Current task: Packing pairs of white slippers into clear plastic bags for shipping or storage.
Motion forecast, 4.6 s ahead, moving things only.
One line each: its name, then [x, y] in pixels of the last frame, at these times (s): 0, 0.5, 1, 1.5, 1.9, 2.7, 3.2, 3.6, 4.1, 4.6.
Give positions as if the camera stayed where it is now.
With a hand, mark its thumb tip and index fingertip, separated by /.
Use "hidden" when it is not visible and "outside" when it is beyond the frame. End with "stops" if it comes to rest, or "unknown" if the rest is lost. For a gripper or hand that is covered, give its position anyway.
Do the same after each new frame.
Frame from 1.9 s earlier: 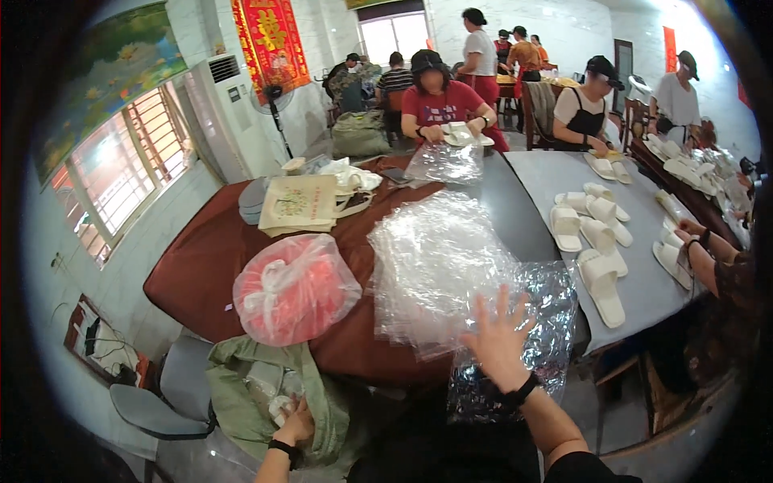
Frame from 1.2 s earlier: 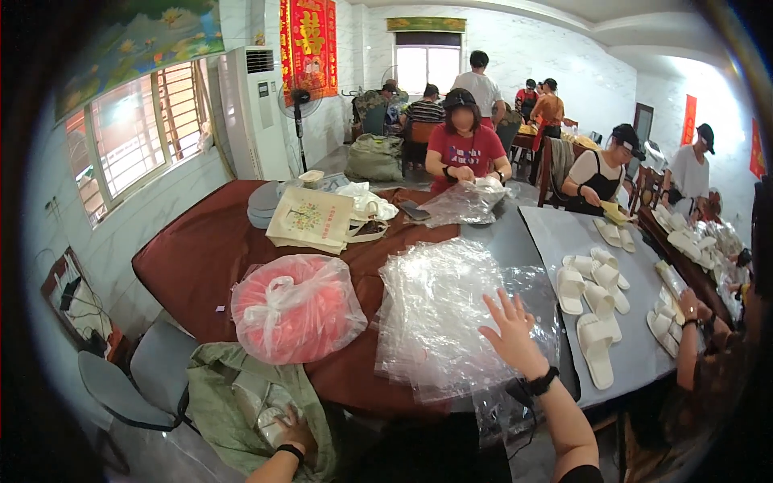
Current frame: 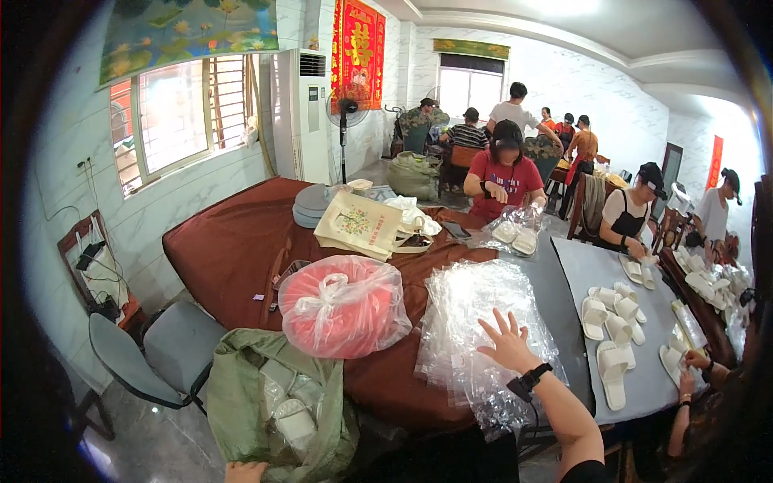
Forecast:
clear plastic bag: [495, 356] [500, 348] [495, 335] [486, 336] [493, 334] stops
left hand: outside/[266, 462] [226, 458]/[203, 432] [436, 448]/[455, 416] [477, 415]/[491, 381] [486, 417]/[493, 379] [479, 415]/[486, 379] unknown
right hand: [478, 350]/[480, 322] [493, 350]/[491, 335] [485, 326]/[483, 308] [479, 341]/[475, 316] [509, 384]/[497, 348] outside [603, 411]/[603, 388] [642, 432]/[647, 415] [595, 395]/[606, 374] [601, 389]/[610, 371]

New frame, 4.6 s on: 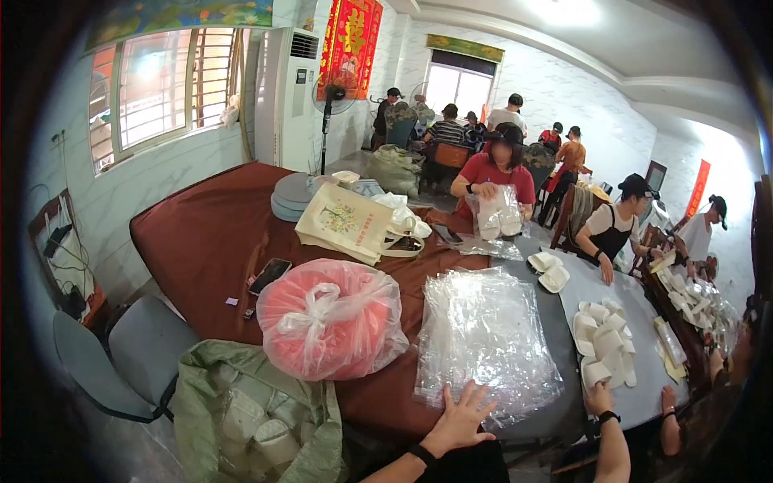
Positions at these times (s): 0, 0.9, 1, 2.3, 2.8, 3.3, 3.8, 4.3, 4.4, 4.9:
left hand: [494, 435]/[495, 401] [495, 436]/[496, 403] [495, 436]/[496, 403] [470, 429]/[472, 396] [453, 425]/[457, 395] [454, 431]/[460, 400] [449, 428]/[454, 397] [440, 425]/[453, 395] [439, 426]/[451, 395] unknown
right hand: [587, 400]/[596, 383] [583, 405]/[591, 378] [583, 404]/[591, 379] [592, 396]/[603, 378] [637, 439]/[651, 429] [592, 426]/[602, 406] [602, 334]/[622, 289] [591, 390]/[594, 376] [595, 381]/[601, 367] [604, 392]/[603, 378]

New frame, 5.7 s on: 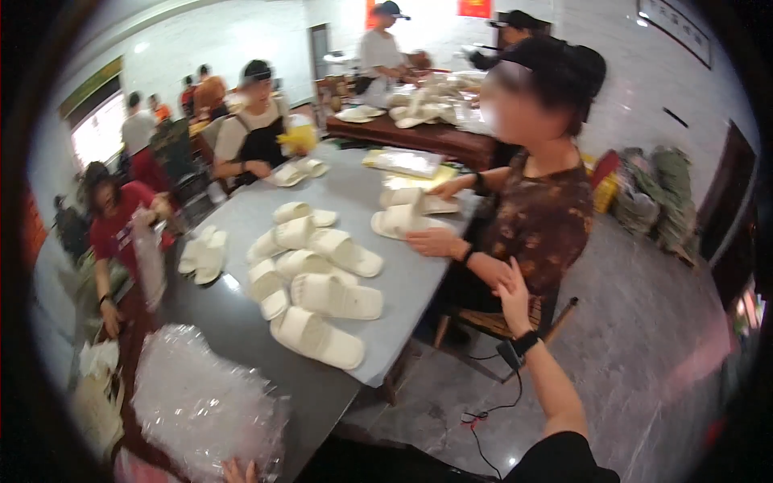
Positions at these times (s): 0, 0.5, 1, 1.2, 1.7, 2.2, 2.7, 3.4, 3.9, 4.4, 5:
pair of white slippers: [332, 293] [332, 293] [332, 293] [332, 293] [332, 293] [341, 287] [336, 282] [341, 281] [345, 289] [368, 273] [306, 480]
right hand: [504, 285]/[512, 261] [241, 364]/[197, 305] [241, 384]/[206, 362] [322, 344]/[310, 340] [335, 322]/[327, 311] [362, 283]/[352, 283] [356, 275]/[352, 277] [371, 275]/[359, 261] [370, 278]/[367, 278] [386, 270]/[383, 264] [377, 441]/[353, 439]

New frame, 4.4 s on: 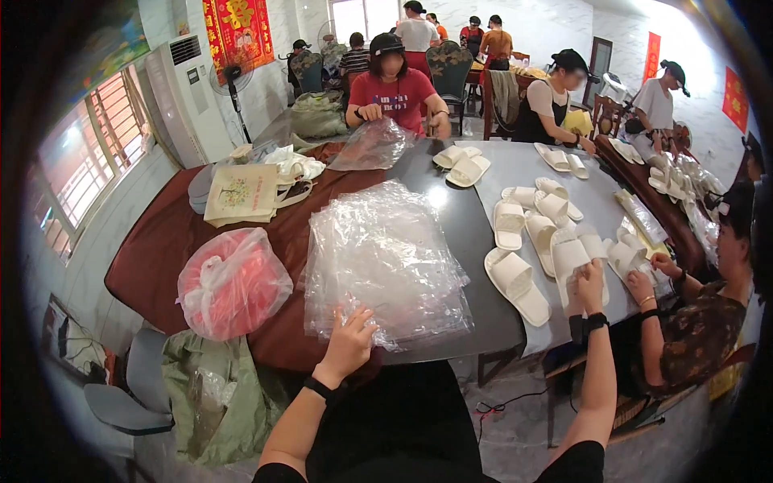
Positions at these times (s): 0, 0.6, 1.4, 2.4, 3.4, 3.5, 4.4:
pair of white slippers: [580, 266] [479, 361] [480, 356] [436, 358] [426, 290] stops
clear plastic bag: [389, 272] [385, 271] [388, 275] [405, 281] [405, 288] [410, 289] [409, 298]
left hand: [370, 336]/[375, 329] [366, 311]/[368, 308] [384, 333]/[377, 335] [397, 336]/[399, 327] [389, 364]/[387, 343] [386, 356]/[383, 339] [376, 341]/[362, 337]
right hand: [580, 276]/[581, 271] [501, 383]/[491, 368] [491, 369]/[486, 351] [436, 358]/[437, 351] [409, 324]/[412, 296] [416, 334]/[420, 306] [465, 342]/[486, 316]

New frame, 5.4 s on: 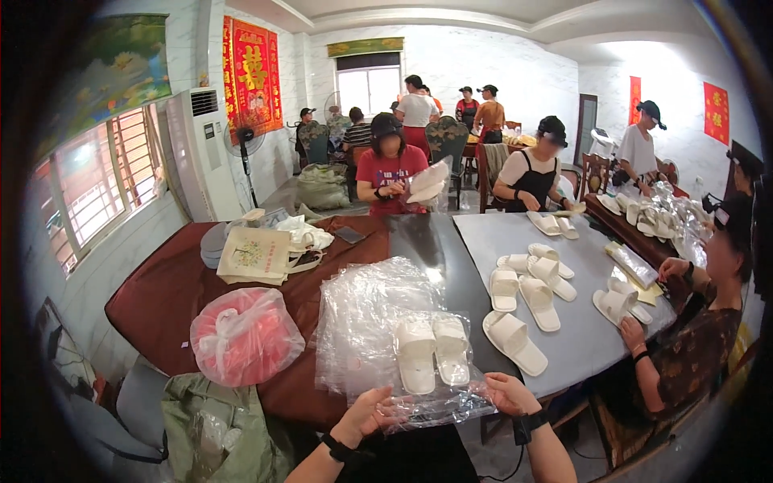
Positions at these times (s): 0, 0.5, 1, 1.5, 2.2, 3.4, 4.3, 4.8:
pair of white slippers: [432, 353] [438, 354] [442, 352] [440, 347] [439, 352] [435, 342] [360, 365] [342, 402]
clear plastic bag: [432, 368] [440, 372] [445, 371] [444, 369] [428, 365] [435, 350] [358, 365] [335, 402]
left hand: [388, 386]/[393, 391] [409, 392]/[421, 397] [420, 405]/[428, 391] [404, 400]/[414, 369] [382, 381]/[390, 377] [383, 381]/[400, 372] [349, 403]/[352, 387] [325, 439]/[326, 422]
right hand: [488, 378]/[482, 378] [489, 380]/[481, 385] [499, 375]/[487, 373] [503, 393]/[491, 365] [480, 375]/[475, 373] [464, 381]/[474, 389] [433, 391]/[432, 374] [427, 389]/[431, 366]

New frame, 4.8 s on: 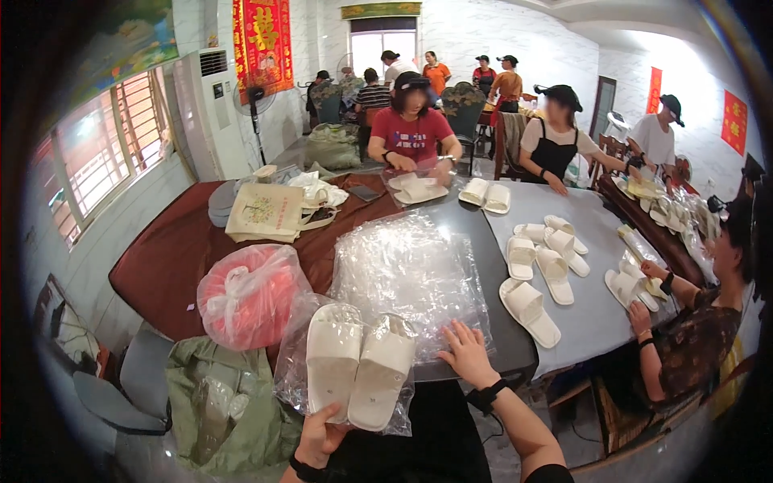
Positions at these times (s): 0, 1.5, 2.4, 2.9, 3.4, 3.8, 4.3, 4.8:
pair of white slippers: [359, 366] [228, 394] [220, 407] [223, 415] [227, 409] [227, 409] [233, 396] [234, 393]
clear plastic bag: [348, 366] [229, 394] [217, 401] [219, 409] [223, 406] [223, 406] [228, 393] [228, 389]
clear plastic bag: [429, 296] [453, 310] [472, 331] [471, 329] [461, 328] [462, 327] [460, 323] [464, 329]
left hand: [334, 405]/[335, 386] [238, 418]/[241, 412] [238, 462]/[236, 457] [242, 454]/[237, 455] [230, 460]/[221, 464] [238, 458]/[239, 452] [260, 406]/[236, 386] [261, 408]/[232, 391]
right hand: [438, 354]/[443, 330] [419, 370]/[408, 354] [432, 348]/[433, 322] [432, 347]/[433, 322] [434, 348]/[432, 324] [450, 339]/[449, 315] [442, 345]/[442, 323] [448, 341]/[449, 314]

